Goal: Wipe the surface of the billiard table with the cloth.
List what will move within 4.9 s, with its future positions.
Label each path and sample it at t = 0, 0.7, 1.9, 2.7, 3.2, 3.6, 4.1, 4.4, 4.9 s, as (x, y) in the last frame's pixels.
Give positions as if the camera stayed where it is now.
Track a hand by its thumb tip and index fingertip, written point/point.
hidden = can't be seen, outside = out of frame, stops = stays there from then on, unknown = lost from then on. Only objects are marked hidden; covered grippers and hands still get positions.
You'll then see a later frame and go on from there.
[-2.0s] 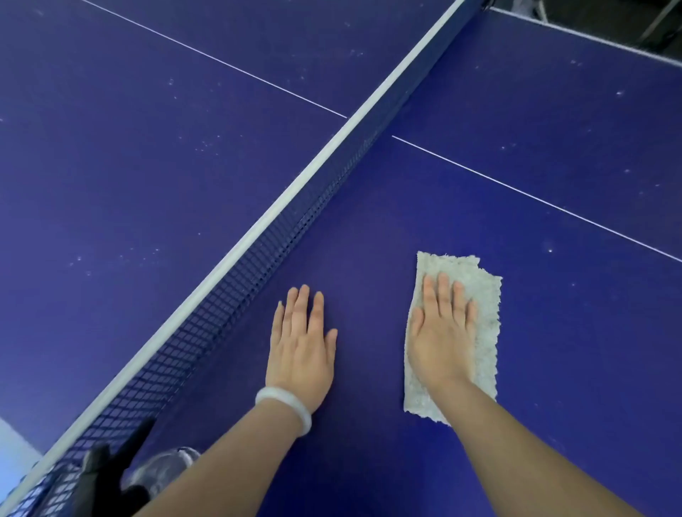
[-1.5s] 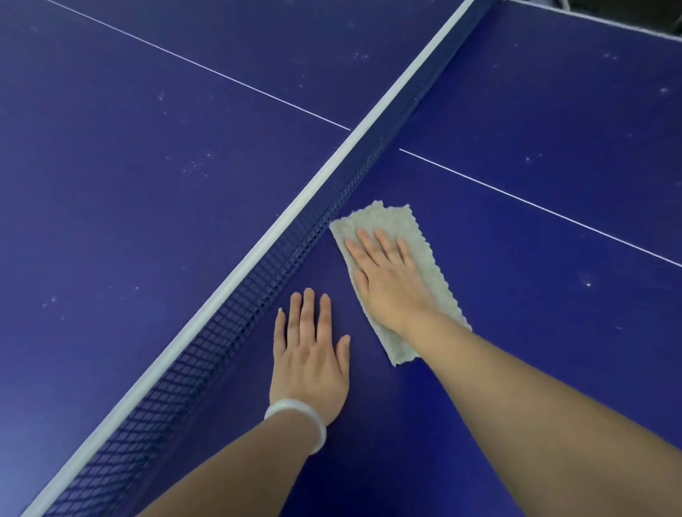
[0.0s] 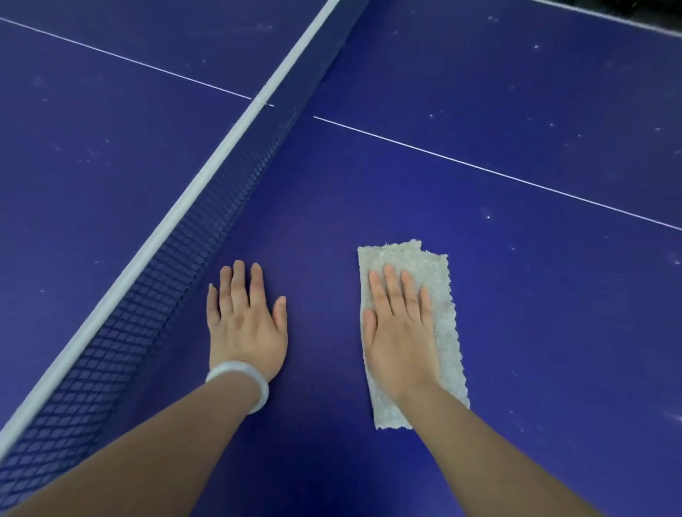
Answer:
light grey cleaning cloth: (410, 336) (504, 383) (520, 250) (530, 336) (527, 368) outside outside outside outside
left hand: (279, 296)/(249, 266) (359, 330)/(323, 292) (360, 329)/(326, 292) (359, 329)/(324, 291) (361, 386)/(338, 343) (353, 477)/(333, 413) (350, 474)/(333, 412) stops
right hand: (376, 308)/(382, 271) (468, 349)/(474, 311) (491, 229)/(490, 203) (501, 302)/(513, 272) (499, 333)/(513, 302) (517, 477)/(530, 428) outside outside outside

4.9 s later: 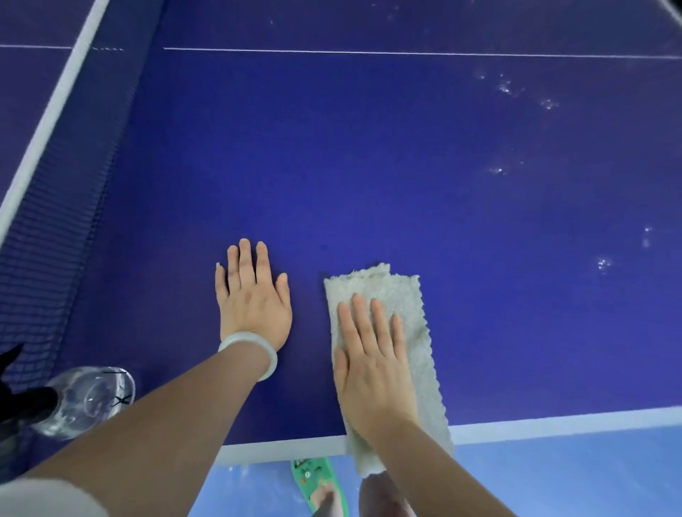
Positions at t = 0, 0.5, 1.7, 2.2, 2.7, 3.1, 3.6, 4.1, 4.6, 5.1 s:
light grey cleaning cloth: (385, 365) (472, 322) (562, 334) (534, 329) (526, 334) (562, 317) (593, 305) (605, 329) (594, 350) (610, 355)
left hand: (277, 275)/(253, 247) (280, 273)/(259, 249) (414, 302)/(380, 278) (417, 305)/(381, 277) (418, 304)/(382, 275) (417, 304)/(381, 276) (416, 305)/(380, 277) (413, 305)/(380, 279) (416, 307)/(382, 278) (528, 308)/(484, 276)
right hand: (344, 348)/(348, 306) (440, 293)/(453, 261) (523, 321)/(515, 283) (498, 320)/(481, 283) (488, 324)/(475, 287) (531, 290)/(540, 258) (566, 278)/(584, 254) (577, 300)/(592, 273) (558, 321)/(557, 284) (572, 336)/(561, 297)

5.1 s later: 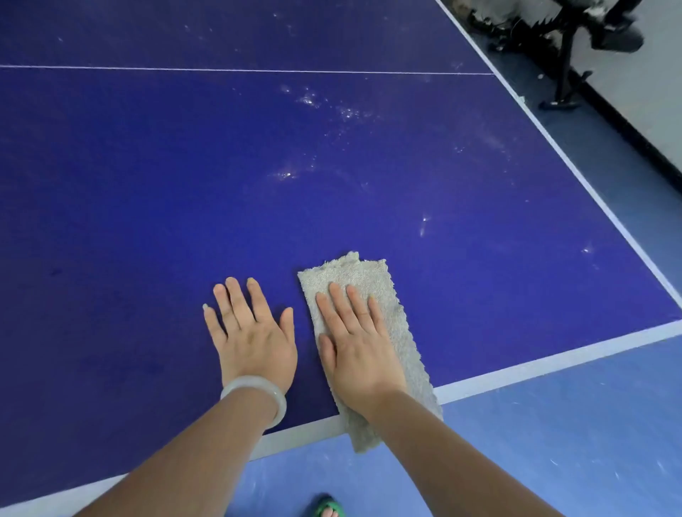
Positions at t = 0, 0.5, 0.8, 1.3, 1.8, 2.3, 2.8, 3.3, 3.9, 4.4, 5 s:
light grey cleaning cloth: (365, 345) (377, 351) (466, 323) (499, 321) (469, 325) (472, 321) (472, 320) (530, 319) (490, 236) (503, 246) (522, 282)
left hand: (284, 308)/(246, 281) (283, 313)/(246, 288) (283, 312)/(245, 288) (283, 312)/(245, 288) (284, 312)/(245, 288) (288, 310)/(246, 291) (397, 298)/(369, 273) (402, 292)/(366, 273) (404, 288)/(368, 268) stops
right hand: (326, 331)/(324, 293) (336, 338)/(333, 299) (442, 294)/(459, 268) (471, 295)/(478, 268) (439, 304)/(439, 270) (446, 292)/(457, 264) (444, 292)/(454, 266) (495, 318)/(481, 285) (461, 221)/(459, 198) (474, 230)/(473, 206) (492, 262)/(498, 238)

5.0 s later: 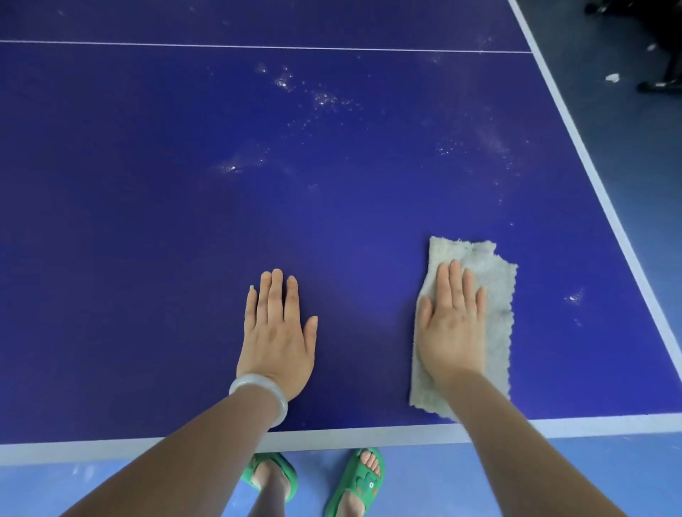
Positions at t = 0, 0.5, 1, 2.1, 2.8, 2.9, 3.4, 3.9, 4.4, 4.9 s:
light grey cleaning cloth: (464, 327) (458, 346) (517, 381) (617, 326) (563, 289) (616, 304) (509, 284) (485, 308) (560, 275) (562, 260)
left hand: (309, 314)/(285, 281) (308, 313)/(285, 281) (400, 298)/(365, 263) (397, 300)/(364, 267) (398, 299)/(366, 264) (400, 299)/(366, 264) (398, 298)/(366, 265) (397, 294)/(366, 265) (396, 301)/(364, 274) (435, 239)/(417, 206)
right hand: (433, 297)/(452, 268) (422, 319)/(435, 285) (480, 363)/(492, 323) (606, 285)/(634, 270) (539, 257)/(554, 232) (594, 270)/(616, 250) (478, 260)/(481, 227) (448, 287)/(451, 252) (534, 243)/(553, 218) (533, 231)/(551, 204)

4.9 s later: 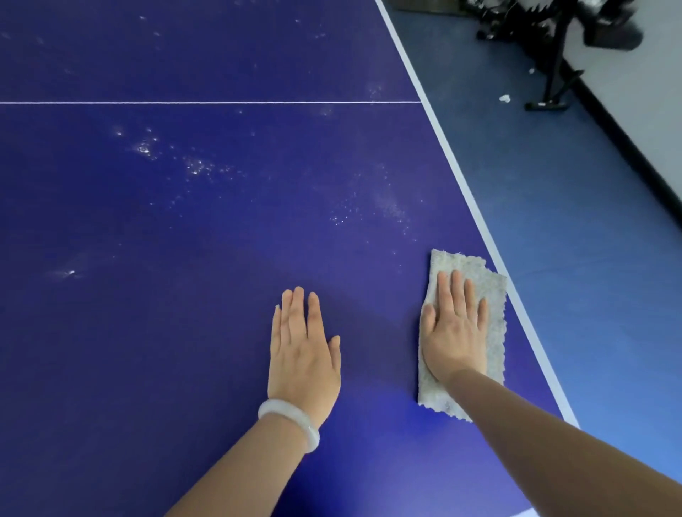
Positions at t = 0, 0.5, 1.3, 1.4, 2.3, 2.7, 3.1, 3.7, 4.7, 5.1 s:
light grey cleaning cloth: (462, 335) (472, 255) (462, 210) (466, 222) (416, 237) (409, 276) (430, 217) (470, 239) (408, 168) (385, 144)
left hand: (331, 335)/(309, 296) (349, 297)/(307, 280) (348, 296)/(307, 279) (349, 296)/(307, 280) (348, 294)/(308, 275) (346, 296)/(309, 276) (346, 296)/(307, 279) (347, 294)/(307, 282) (363, 259)/(343, 236) (364, 258)/(344, 236)
right hand: (434, 305)/(448, 273) (444, 235)/(449, 206) (439, 193)/(443, 169) (438, 207)/(440, 182) (384, 230)/(375, 202) (372, 272)/(361, 240) (403, 201)/(408, 176) (444, 220)/(449, 193) (381, 155)/(377, 132) (359, 128)/(357, 109)

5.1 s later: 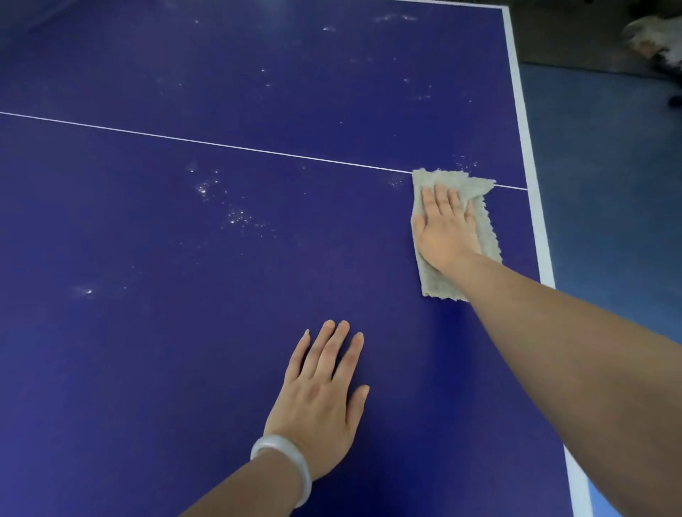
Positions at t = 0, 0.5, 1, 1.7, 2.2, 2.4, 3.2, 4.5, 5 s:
light grey cleaning cloth: (455, 235) (435, 225) (500, 251) (481, 390) (453, 401) (452, 400) (389, 411) (228, 413) (242, 416)
left hand: (361, 383)/(353, 340) (360, 384)/(352, 338) (360, 384)/(352, 339) (361, 383)/(352, 337) (231, 383)/(221, 344) (162, 406)/(149, 365) (155, 414)/(147, 368) (26, 344)/(13, 309) (19, 302)/(10, 271)
right hand: (424, 210)/(432, 186) (403, 203)/(411, 181) (467, 225)/(473, 201) (435, 353)/(449, 312) (409, 362)/(429, 321) (408, 363)/(431, 322) (355, 375)/(380, 336) (196, 375)/(235, 330) (229, 370)/(266, 336)

